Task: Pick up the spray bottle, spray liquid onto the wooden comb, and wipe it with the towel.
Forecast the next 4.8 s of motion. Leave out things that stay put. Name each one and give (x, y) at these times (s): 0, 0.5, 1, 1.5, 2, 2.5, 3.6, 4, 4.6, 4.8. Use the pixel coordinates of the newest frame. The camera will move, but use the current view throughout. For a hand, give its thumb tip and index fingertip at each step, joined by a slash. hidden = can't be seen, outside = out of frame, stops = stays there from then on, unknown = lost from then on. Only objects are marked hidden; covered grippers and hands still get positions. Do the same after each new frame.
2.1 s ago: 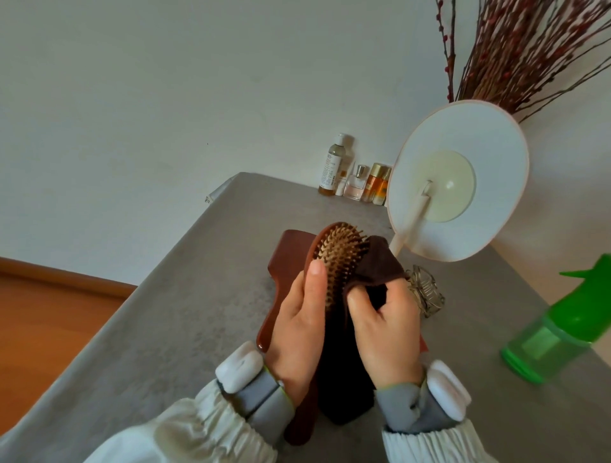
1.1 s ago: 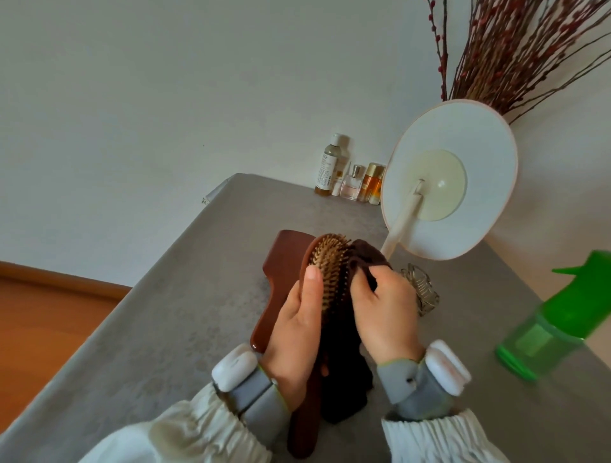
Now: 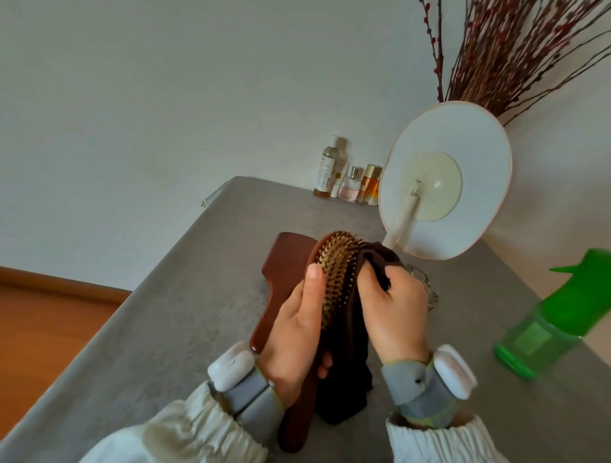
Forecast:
oval wooden hairbrush: (331, 294) (331, 307) (320, 314) (340, 265) (285, 238) (294, 277) (297, 282) (308, 292) (313, 308) (309, 299)
dark brown towel: (349, 334) (362, 330) (364, 329) (357, 320) (335, 316) (344, 320) (334, 346) (346, 347) (350, 346) (361, 327)
left hand: (322, 264)/(351, 283) (323, 257)/(360, 319) (321, 262)/(341, 327) (329, 265)/(337, 303) (277, 227)/(295, 231) (290, 242)/(304, 248) (298, 254)/(309, 253) (310, 264)/(320, 256) (323, 279)/(332, 266) (314, 267)/(328, 270)
right hand: (360, 257)/(359, 280) (394, 246)/(365, 249) (369, 254)/(347, 248) (400, 259)/(403, 243) (354, 266)/(335, 253) (358, 261)/(311, 255) (329, 289)/(323, 284) (341, 279)/(332, 274) (336, 265)/(342, 284) (370, 256)/(346, 266)

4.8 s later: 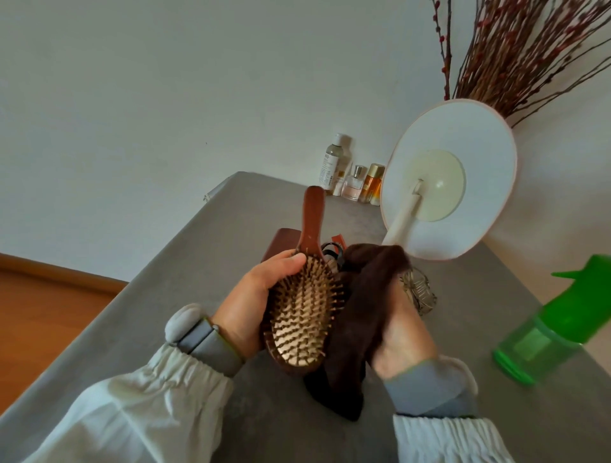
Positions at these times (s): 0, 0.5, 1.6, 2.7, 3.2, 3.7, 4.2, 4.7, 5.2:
oval wooden hairbrush: (305, 294) (297, 287) (305, 292) (298, 305) (290, 292) (275, 279) (273, 278) (274, 280) (297, 304)
dark brown towel: (357, 325) (349, 325) (346, 329) (341, 337) (335, 343) (324, 344) (319, 345) (322, 343) (341, 346)
left hand: (311, 262)/(325, 265) (300, 257)/(314, 253) (309, 262)/(318, 256) (307, 266)/(314, 257) (287, 249)/(295, 249) (259, 239)/(261, 240) (250, 240)/(251, 241) (256, 240)/(265, 241) (297, 255)/(309, 249)
right hand: (368, 254)/(344, 263) (344, 281)/(344, 266) (332, 269)/(325, 265) (322, 295)/(310, 284) (323, 289)/(305, 271) (311, 302)/(300, 276) (307, 299)/(302, 286) (308, 296)/(304, 272) (323, 285)/(314, 281)

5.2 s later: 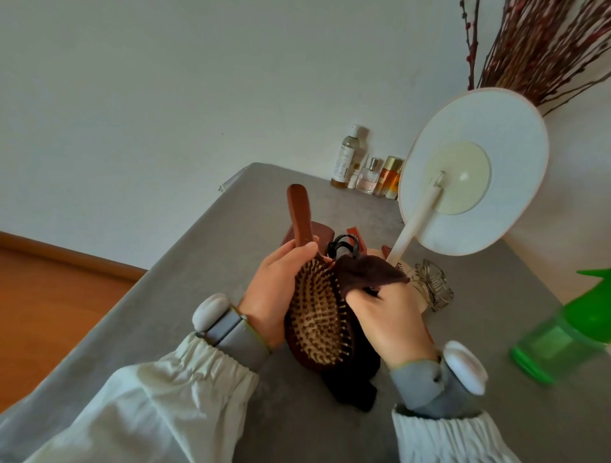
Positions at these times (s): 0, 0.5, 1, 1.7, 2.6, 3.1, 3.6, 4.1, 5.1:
oval wooden hairbrush: (314, 293) (319, 304) (311, 289) (305, 291) (317, 310) (304, 294) (291, 278) (282, 276) (288, 275)
dark brown towel: (358, 336) (360, 337) (365, 324) (349, 335) (355, 337) (351, 336) (340, 336) stops
left hand: (316, 245)/(327, 239) (328, 257)/(342, 250) (313, 241)/(326, 236) (294, 240)/(320, 255) (308, 255)/(331, 276) (289, 239)/(313, 256) (266, 232)/(291, 243) (251, 231)/(279, 238) (265, 223)/(292, 237)
right hand: (341, 275)/(332, 271) (339, 275)/(334, 272) (359, 261)/(342, 260) (332, 284)/(320, 264) (338, 282)/(330, 268) (327, 303)/(314, 277) (327, 283)/(312, 254) (321, 295)/(309, 267) (316, 295)/(320, 274)

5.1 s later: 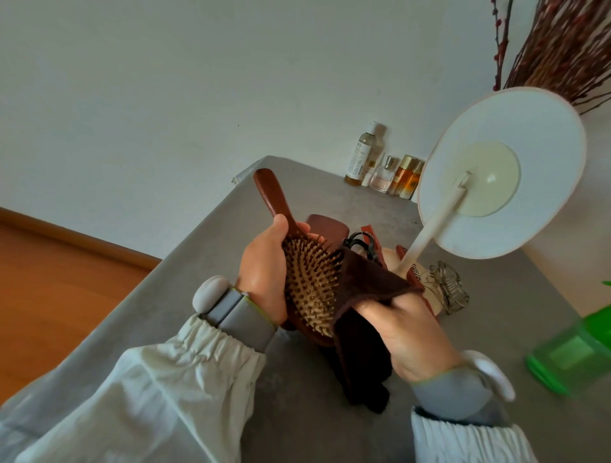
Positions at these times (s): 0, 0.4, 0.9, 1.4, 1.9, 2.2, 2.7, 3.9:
oval wooden hairbrush: (305, 269) (316, 283) (321, 290) (325, 294) (334, 300) (335, 305) (303, 260) (368, 286)
dark brown towel: (359, 329) (357, 335) (360, 337) (360, 337) (367, 333) (371, 342) (349, 337) (390, 334)
left hand: (285, 216)/(312, 231) (302, 232)/(324, 248) (310, 235)/(332, 255) (312, 238)/(334, 258) (332, 239)/(357, 264) (345, 240)/(367, 265) (262, 213)/(292, 221) (333, 323)/(346, 326)
right hand: (336, 291)/(342, 270) (342, 289)/(334, 274) (344, 285)/(338, 270) (342, 285)/(336, 272) (365, 254)/(357, 263) (358, 271)/(346, 265) (354, 265)/(346, 262) (444, 244)/(424, 245)

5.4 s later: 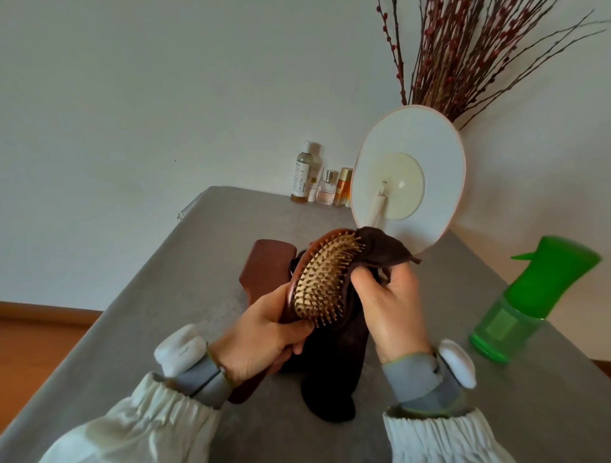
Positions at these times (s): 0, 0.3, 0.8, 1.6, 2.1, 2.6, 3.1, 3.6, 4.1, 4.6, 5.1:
dark brown towel: (346, 332) (345, 335) (343, 336) (353, 332) (351, 320) (348, 328) (347, 334) (347, 329) stops
left hand: (311, 320)/(313, 308) (309, 323)/(316, 311) (310, 326)/(312, 319) (320, 339)/(307, 337) (315, 337)/(303, 336) (314, 323)/(309, 315) (323, 330)/(323, 321) (324, 331)/(317, 328) (322, 332)/(312, 324) (324, 328)/(323, 322) (330, 330)/(310, 335)
right hand: (348, 264)/(350, 237) (344, 268)/(349, 242) (344, 272)/(346, 246) (397, 245)/(374, 239) (350, 257)/(354, 239) (354, 275)/(340, 252) (354, 271)/(353, 258) (359, 251)/(347, 258) (349, 260)/(345, 250) (358, 270)/(350, 262) (348, 247)/(313, 263)

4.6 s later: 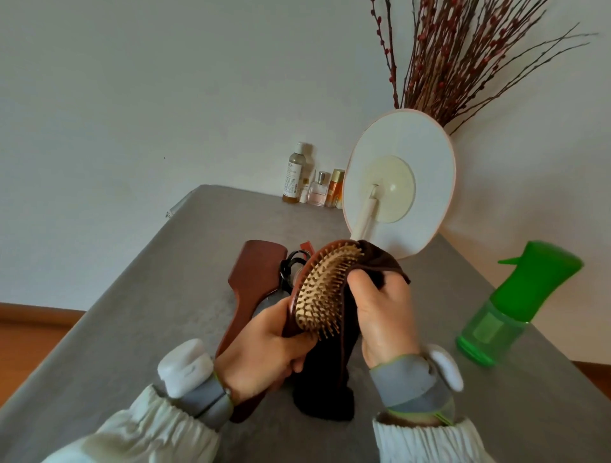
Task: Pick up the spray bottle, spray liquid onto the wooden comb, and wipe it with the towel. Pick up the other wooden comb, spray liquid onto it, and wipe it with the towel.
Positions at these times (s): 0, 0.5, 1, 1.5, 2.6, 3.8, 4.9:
oval wooden hairbrush: (314, 305) (309, 298) (272, 273) (286, 276) (271, 268) (223, 242) (263, 190)
dark brown towel: (340, 336) (338, 333) (299, 341) (307, 343) (293, 325) (285, 364) hidden
left hand: (313, 331)/(313, 325) (319, 334)/(299, 339) (293, 293)/(307, 322) (283, 276)/(278, 272) (275, 297)/(256, 223) (227, 258)/(207, 226) (217, 231)/(223, 234)
right hand: (349, 273)/(340, 265) (339, 249)/(303, 265) (273, 290)/(279, 298) (288, 298)/(285, 283) (290, 282)/(285, 263) (217, 280)/(219, 282) (261, 215)/(268, 209)

